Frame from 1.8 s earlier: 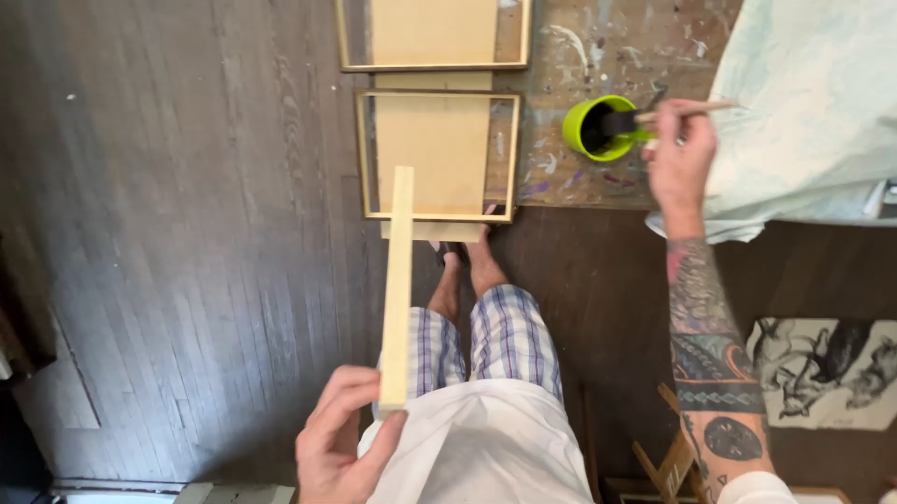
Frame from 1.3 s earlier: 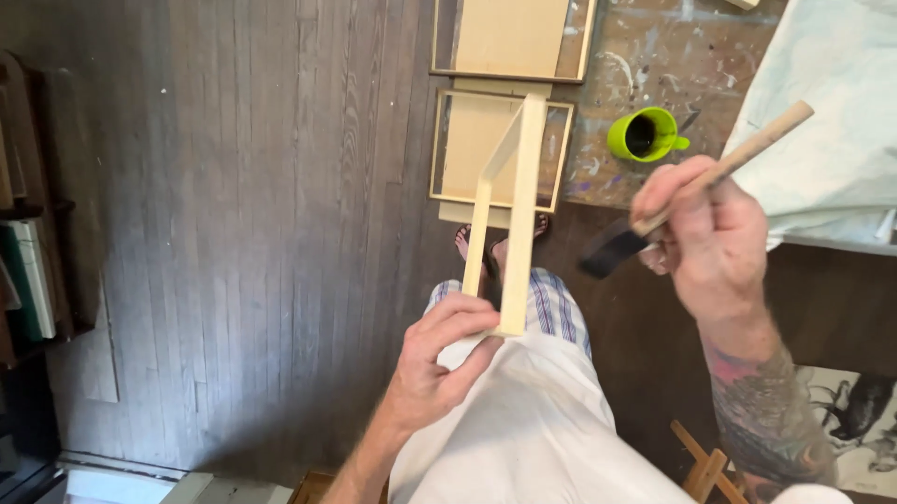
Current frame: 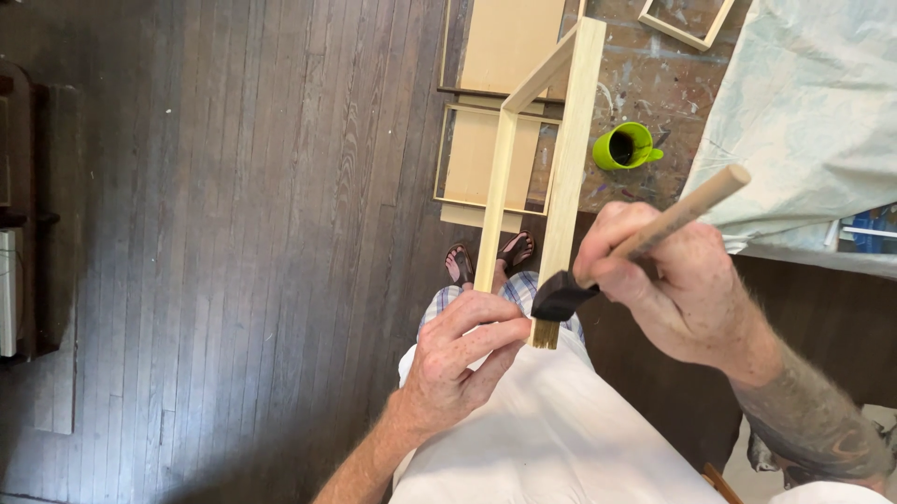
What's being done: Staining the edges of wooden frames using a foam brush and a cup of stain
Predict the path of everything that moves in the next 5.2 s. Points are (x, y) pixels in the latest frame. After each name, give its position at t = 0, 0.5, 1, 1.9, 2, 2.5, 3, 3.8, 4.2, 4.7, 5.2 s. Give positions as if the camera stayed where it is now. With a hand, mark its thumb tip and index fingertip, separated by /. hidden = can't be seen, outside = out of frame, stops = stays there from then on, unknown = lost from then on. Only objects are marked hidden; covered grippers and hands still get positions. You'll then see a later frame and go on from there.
small rectangular wooden frame: (538, 189) (544, 203) (543, 219) (513, 180) (515, 181) (505, 181) (506, 188) (481, 195) (459, 191) (472, 181) (423, 177)
black foam brush with wooden handle: (631, 245) (679, 121) outside (626, 277) (621, 270) (619, 277) (616, 146) outside (545, 198) (538, 166) (668, 152)
left hand: (519, 334)/(527, 328) (516, 354)/(529, 349) (515, 374)/(528, 370) (514, 332)/(519, 320) (516, 328)/(519, 321) (512, 329)/(516, 321) (510, 337)/(513, 327) (487, 346)/(476, 324) (472, 176)/(452, 133) (473, 276)/(470, 259) (453, 269)/(452, 267)
right hand: (605, 265)/(589, 269) (642, 142)/(616, 151) outside (598, 305)/(575, 304) (596, 294)/(572, 294) (580, 305)/(566, 302) (586, 173)/(561, 178) outside (480, 224)/(531, 201) (483, 179)/(529, 162) (659, 142)/(611, 142)

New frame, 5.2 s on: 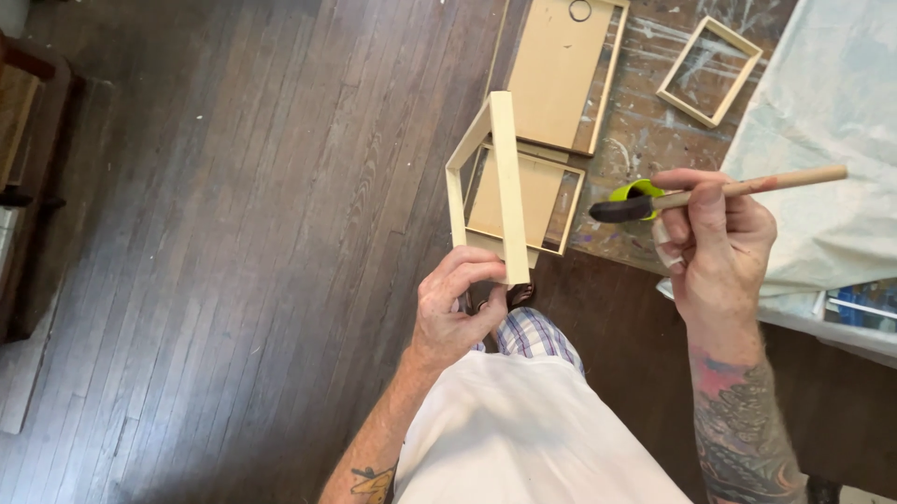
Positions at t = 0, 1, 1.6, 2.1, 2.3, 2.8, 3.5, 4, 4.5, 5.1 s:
small rectangular wooden frame: (488, 193) (514, 195) (519, 194) (527, 218) (529, 226) (526, 226) (527, 226) (517, 235) (500, 176) (512, 191)
black foam brush with wooden handle: (712, 193) (645, 221) (628, 210) (645, 87) (635, 66) (677, 81) (645, 132) (643, 0) (578, 227) (569, 169)
left hand: (502, 280)/(505, 276) (512, 292)/(526, 293) (518, 295)/(526, 294) (524, 315)/(533, 316) (522, 324)/(535, 327) (522, 323)/(529, 327) (524, 325)/(535, 328) (514, 336)/(518, 338) (512, 209)/(508, 189) (494, 307)/(499, 287)
right hand: (708, 183)/(659, 182) (605, 247)/(585, 245) (597, 233)/(578, 232) (618, 92)/(602, 110) (627, 42)/(612, 69) (692, 40)/(652, 85) (603, 164)/(590, 166) outside (516, 256)/(545, 244) (517, 173)/(559, 180)

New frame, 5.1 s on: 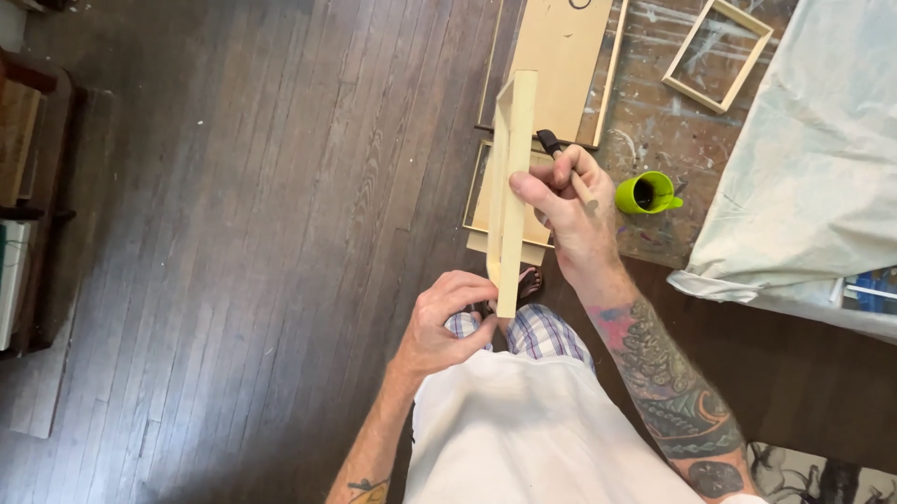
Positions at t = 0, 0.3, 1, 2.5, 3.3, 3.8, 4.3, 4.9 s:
small rectangular wooden frame: (510, 196) (504, 196) (489, 183) (524, 166) (603, 164) (606, 168) (607, 179) (604, 187)
black foam brush with wooden handle: (569, 171) (638, 184) (668, 194) (670, 196) (758, 187) (762, 235) (718, 261) (733, 168)
left hand: (497, 314)/(501, 295) (514, 309)/(518, 292) (523, 284)/(515, 267) (546, 271)/(543, 252) (597, 287)/(603, 264) (600, 301)/(608, 277) (608, 318)/(613, 288) (604, 332)/(610, 306)
right hand: (514, 177)/(559, 183) (605, 189)/(602, 187) (667, 191)/(666, 192) (662, 194)/(663, 194) (724, 203)/(684, 213) (725, 256)/(691, 252) (686, 278)/(660, 281) (697, 198)/(667, 198)

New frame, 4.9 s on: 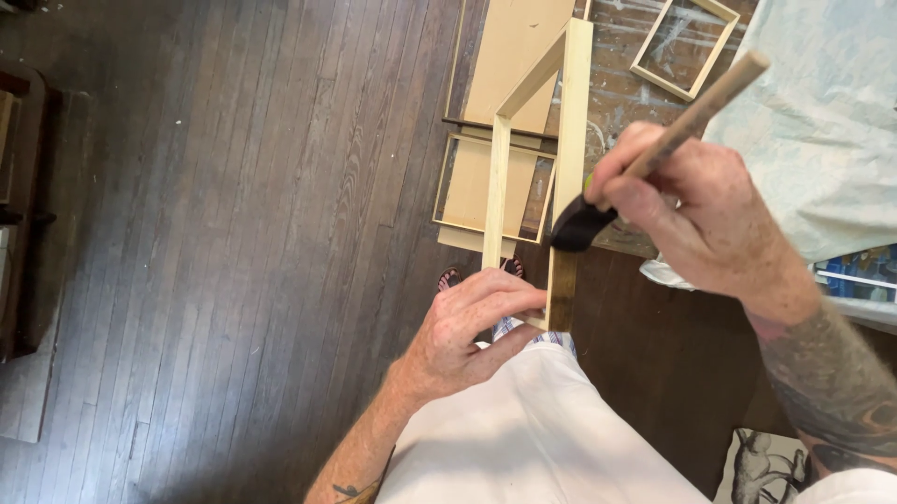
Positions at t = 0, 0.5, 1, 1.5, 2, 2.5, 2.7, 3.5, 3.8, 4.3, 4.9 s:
small rectangular wooden frame: (537, 179) (538, 203) (518, 212) (511, 178) (518, 206) (498, 209) (482, 174) (489, 209) (488, 208) (464, 200) (472, 203)
black foam brush with wooden handle: (652, 157) (652, 31) outside (610, 253) (613, 38) (692, 57) (721, 64) (541, 183) (541, 182) (621, 163) (525, 226)
left hand: (541, 325)/(544, 299) (534, 353)/(545, 331) (516, 353)/(523, 334) (521, 323)/(524, 293) (521, 356)/(527, 335) (507, 356)/(512, 333) (505, 305)/(501, 270) (472, 198)/(475, 179) (484, 211)/(482, 179) (467, 205)/(464, 169) (449, 185)/(480, 170)
right hand: (617, 188)/(595, 189) (644, 4)/(624, 38) outside (575, 284)/(556, 285) (603, 18)/(586, 36) unknown

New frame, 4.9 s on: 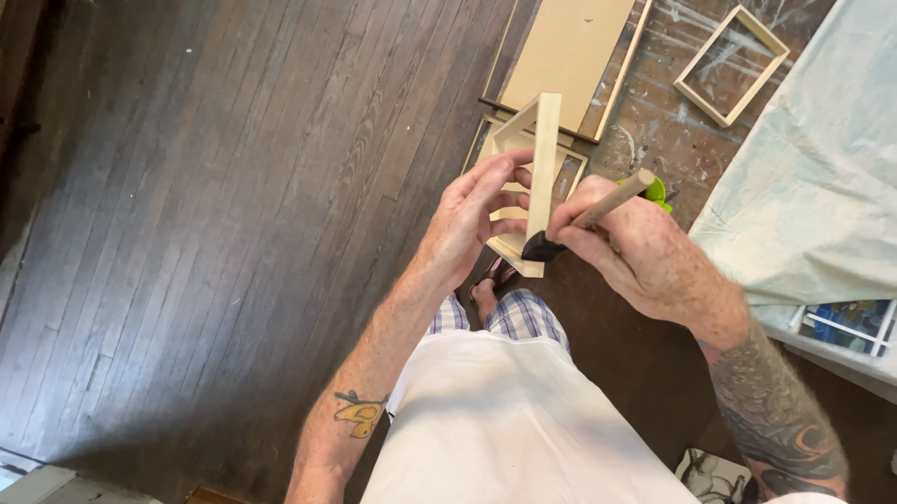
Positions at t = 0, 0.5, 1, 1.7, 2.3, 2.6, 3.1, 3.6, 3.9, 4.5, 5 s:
small rectangular wooden frame: (523, 186) (536, 194) (535, 196) (537, 199) (538, 208) (536, 217) (537, 225) (540, 220) (541, 227) (539, 220) (538, 231)
black foam brush with wooden handle: (586, 218) (593, 242) (590, 244) (601, 255) (601, 227) (629, 141) (657, 44) (638, 206) (671, 80) (618, 226) (684, 43)
left hand: (507, 163)/(535, 153) (523, 172)/(554, 159) (525, 176)/(556, 161) (524, 180)/(554, 162) (518, 180)/(558, 162) (512, 186)/(558, 173) (510, 192)/(556, 180) (509, 187)/(560, 177) (513, 197)/(564, 183) (503, 186)/(558, 179) (501, 194)/(559, 189)
right hand: (562, 228)/(546, 222) (563, 255)/(557, 258) (562, 262)/(554, 268) (573, 275)/(564, 272) (573, 248)/(563, 246) (599, 162)/(590, 162) (641, 38)/(629, 53) (606, 230)/(595, 227) (644, 95)/(631, 99) (587, 251)/(574, 247) (681, 23)/(660, 40)

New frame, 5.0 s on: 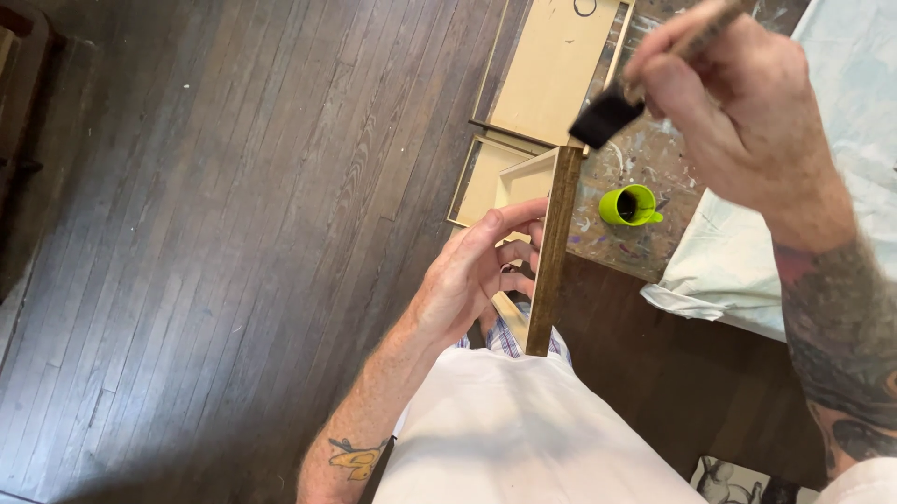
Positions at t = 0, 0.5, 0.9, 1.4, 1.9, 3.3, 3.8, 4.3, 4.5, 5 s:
small rectangular wooden frame: (533, 249) (527, 242) (522, 259) (524, 247) (541, 266) (663, 297) (644, 297) (642, 272) (645, 258) (648, 224)
black foam brush with wooden handle: (656, 70) (585, 263) (633, 86) (588, 304) (709, 44) (676, 160) (716, 149) (749, 179) (714, 152) (716, 127)
lime green cup with handle: (628, 206) (628, 206) (628, 206) (628, 206) (628, 206) (656, 178) (678, 160) (678, 160) (678, 160) (689, 146)
left hand: (495, 216)/(550, 208) (483, 206)/(542, 203) (481, 219)/(544, 212) (482, 210)/(544, 207) (503, 229)/(560, 227) (646, 313)/(635, 287) (631, 306)/(621, 290) (635, 275)/(614, 265) (646, 259)/(614, 253) (657, 203)/(627, 203)
right hand: (652, 53)/(634, 68) (566, 294)/(551, 290) (616, 96)/(601, 101) (564, 327)/(553, 324) (725, 22)/(716, 33) (661, 203)/(667, 164) (681, 194)/(706, 151) (710, 215)/(738, 179) (676, 195)/(703, 151) (686, 169)/(710, 130)

